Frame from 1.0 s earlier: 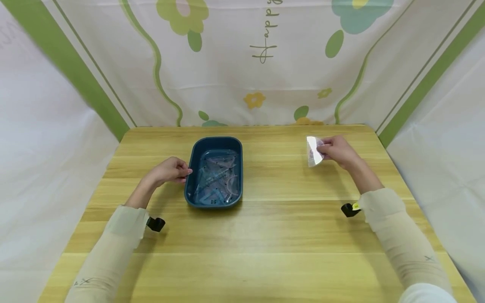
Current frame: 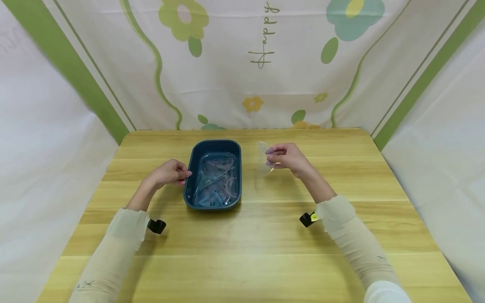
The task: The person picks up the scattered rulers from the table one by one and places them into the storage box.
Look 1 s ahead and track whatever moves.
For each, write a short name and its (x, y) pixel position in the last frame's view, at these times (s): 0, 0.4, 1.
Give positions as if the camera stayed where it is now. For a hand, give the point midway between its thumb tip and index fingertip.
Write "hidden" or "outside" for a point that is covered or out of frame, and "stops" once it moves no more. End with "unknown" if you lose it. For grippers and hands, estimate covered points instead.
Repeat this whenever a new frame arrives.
clear plastic protractor: (266, 157) (247, 157) (227, 159)
right hand: (267, 156) (251, 155) (229, 156)

